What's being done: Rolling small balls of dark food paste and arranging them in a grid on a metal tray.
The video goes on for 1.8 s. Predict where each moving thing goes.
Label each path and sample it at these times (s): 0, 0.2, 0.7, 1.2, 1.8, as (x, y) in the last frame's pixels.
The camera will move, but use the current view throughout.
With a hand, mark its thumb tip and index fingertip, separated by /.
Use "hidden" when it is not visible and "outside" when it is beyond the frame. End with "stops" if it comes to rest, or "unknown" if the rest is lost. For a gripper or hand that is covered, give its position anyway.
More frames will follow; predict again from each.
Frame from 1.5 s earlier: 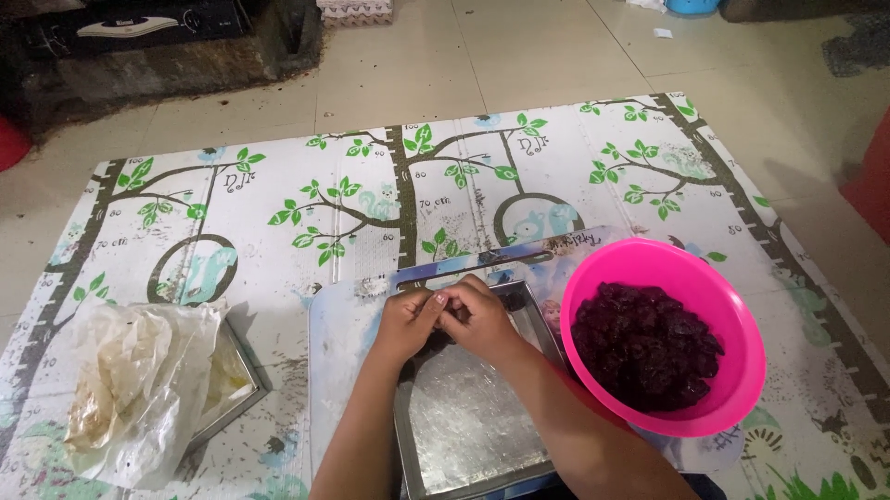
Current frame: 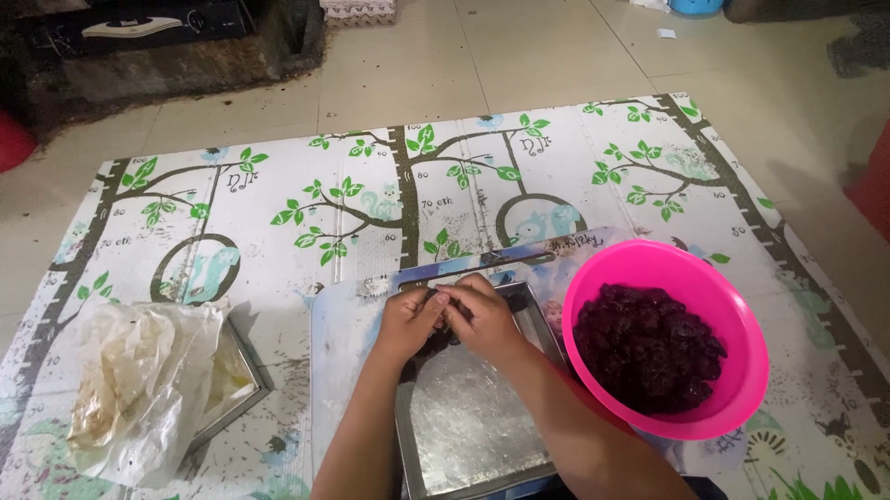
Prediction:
left hand: (443, 294)/(439, 320) (435, 287)/(440, 316) (425, 283)/(435, 323) (450, 305)/(446, 316) (450, 303)/(443, 326)
right hand: (446, 307)/(438, 286) (447, 308)/(432, 281) (428, 320)/(426, 288) (440, 308)/(443, 295) (444, 309)/(432, 286)

